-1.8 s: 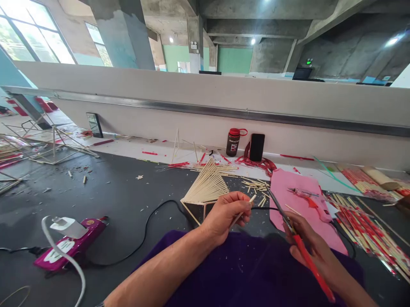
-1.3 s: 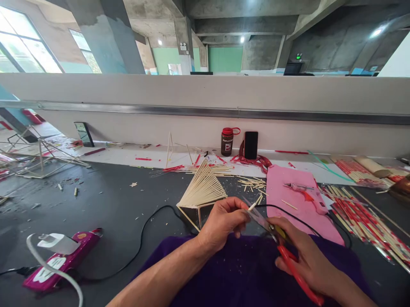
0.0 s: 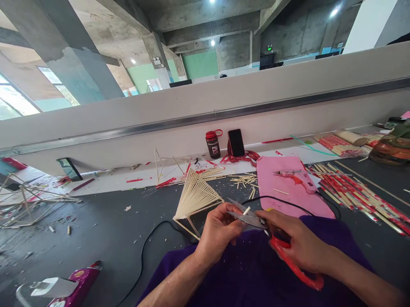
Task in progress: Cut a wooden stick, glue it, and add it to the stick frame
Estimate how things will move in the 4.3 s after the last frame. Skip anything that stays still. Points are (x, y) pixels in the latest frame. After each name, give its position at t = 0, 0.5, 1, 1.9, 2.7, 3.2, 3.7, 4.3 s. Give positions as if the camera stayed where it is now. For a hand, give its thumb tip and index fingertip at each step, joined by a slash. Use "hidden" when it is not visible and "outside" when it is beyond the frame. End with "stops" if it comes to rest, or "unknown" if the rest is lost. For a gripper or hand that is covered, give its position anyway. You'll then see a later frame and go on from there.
long wooden stick: (243, 215) (244, 219) (232, 258) (242, 224) (227, 252) (241, 218) (240, 220) (240, 223)
scissors with red and yellow handles: (270, 234) (271, 237) (280, 244) (272, 240) (275, 245) (271, 236) (272, 242) (273, 244)
left hand: (248, 223)/(240, 219) (248, 225)/(245, 228) (252, 243)/(246, 238) (242, 233)/(243, 234) (246, 235)/(240, 234) (247, 229)/(242, 229) (239, 227)/(243, 229) (244, 227)/(242, 234)
right hand: (273, 240)/(253, 216) (273, 246)/(251, 220) (278, 252)/(258, 228) (276, 247)/(258, 224) (279, 250)/(254, 228) (276, 242)/(255, 221) (276, 246)/(255, 220) (277, 247)/(255, 226)

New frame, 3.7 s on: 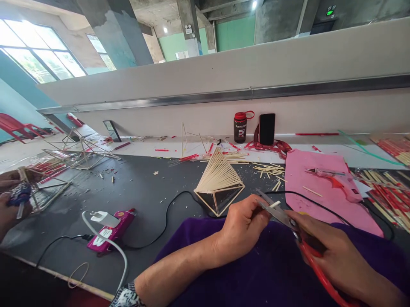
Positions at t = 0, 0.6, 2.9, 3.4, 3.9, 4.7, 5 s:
long wooden stick: (270, 207) (272, 211) (257, 266) (274, 211) (274, 215) (253, 228) (278, 223)
scissors with red and yellow handles: (299, 237) (301, 240) hidden (308, 237) (305, 241) (300, 243) (302, 246)
left hand: (268, 214)/(271, 217) (278, 216)/(272, 222) (293, 256)/(286, 257) (274, 218)/(272, 217) (268, 225)/(277, 227) (269, 229)/(277, 234) (274, 233)/(277, 236)

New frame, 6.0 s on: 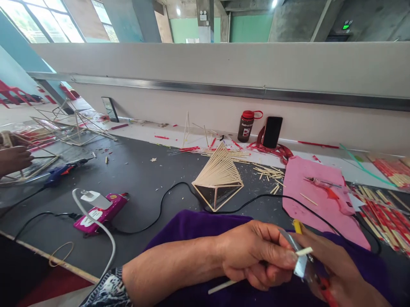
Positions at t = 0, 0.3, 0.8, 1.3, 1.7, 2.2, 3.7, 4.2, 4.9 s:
long wooden stick: (263, 269) (278, 218) (279, 221) (284, 229) (256, 252) (278, 222) (288, 237) (278, 218) (286, 236)
scissors with red and yellow handles: (317, 280) (302, 242) (298, 246) (302, 255) (308, 265) (298, 246) hidden (294, 243) (306, 262)
left hand: (308, 268)/(289, 263) (278, 227)/(279, 223) (273, 229)/(278, 232) (292, 238)/(279, 238) (294, 249)/(283, 249) (272, 234)/(279, 233) (293, 244)/(283, 246) (268, 225)/(280, 229) (295, 239)/(284, 244)
right hand: (304, 264)/(290, 241) (293, 245)/(285, 222) (293, 245)/(284, 223) (296, 247)/(286, 227) (303, 251)/(286, 232) (294, 243)/(285, 224) unknown

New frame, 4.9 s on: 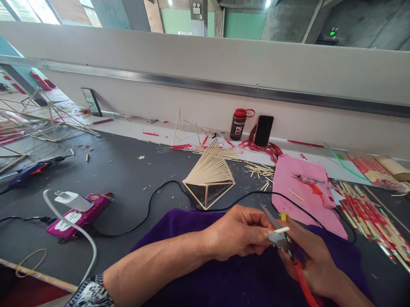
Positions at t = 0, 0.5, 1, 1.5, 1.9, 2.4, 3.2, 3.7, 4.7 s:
long wooden stick: (274, 232) (275, 230) (268, 216) (274, 232) (265, 216) (266, 212) (271, 225) (248, 252) (256, 199)
scissors with red and yellow handles: (293, 256) (292, 253) (284, 239) (293, 256) (285, 237) (283, 237) (288, 249) (295, 259) (271, 258)
left hand: (283, 235)/(272, 239) (279, 238)/(272, 241) (262, 227)/(267, 230) (283, 238)/(271, 242) (272, 229)/(267, 229) (259, 223)/(265, 220) (277, 233)/(268, 234) (284, 247)/(274, 245) (259, 204)/(253, 209)
right hand: (286, 249)/(273, 225) (286, 247)/(274, 226) (284, 243)/(272, 217) (288, 247)/(274, 225) (285, 242)/(272, 219) (281, 242)/(272, 215) (281, 244)/(272, 223) (286, 251)/(274, 229) (285, 269)/(257, 234)

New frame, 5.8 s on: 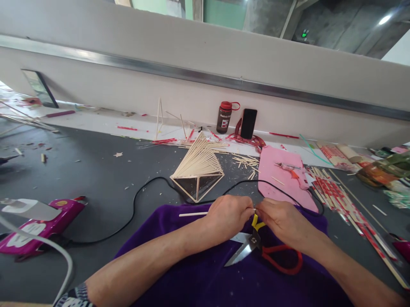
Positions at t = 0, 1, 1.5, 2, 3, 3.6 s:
long wooden stick: (217, 212) (222, 199) (254, 205) (221, 179) (202, 179) (201, 182)
left hand: (252, 210)/(250, 216) (244, 179)/(249, 175) (252, 212)/(258, 188) (197, 181)/(203, 183) (188, 188)/(188, 172) (191, 186)/(192, 175)
right hand: (259, 210)/(260, 221) (261, 162)/(255, 156) (268, 212)/(254, 207) (258, 173)/(248, 169) (232, 173)/(222, 171) (231, 175)/(220, 174)

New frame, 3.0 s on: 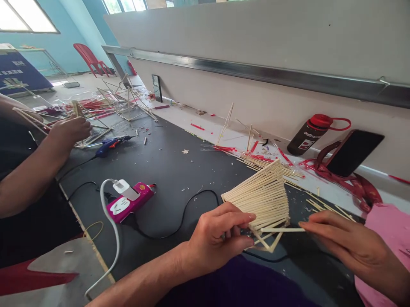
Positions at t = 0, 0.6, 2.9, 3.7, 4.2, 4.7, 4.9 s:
long wooden stick: (269, 229) (267, 233) (255, 217) (256, 218) (256, 218) (270, 225) (270, 228)
left hand: (251, 242)/(259, 222) (258, 245)/(264, 231) unknown
right hand: (316, 238)/(300, 227) (314, 240)/(296, 229) (296, 217)/(294, 216) (293, 217)/(287, 218) (291, 215)/(284, 216) (290, 216)/(285, 218) (290, 217)/(285, 219)

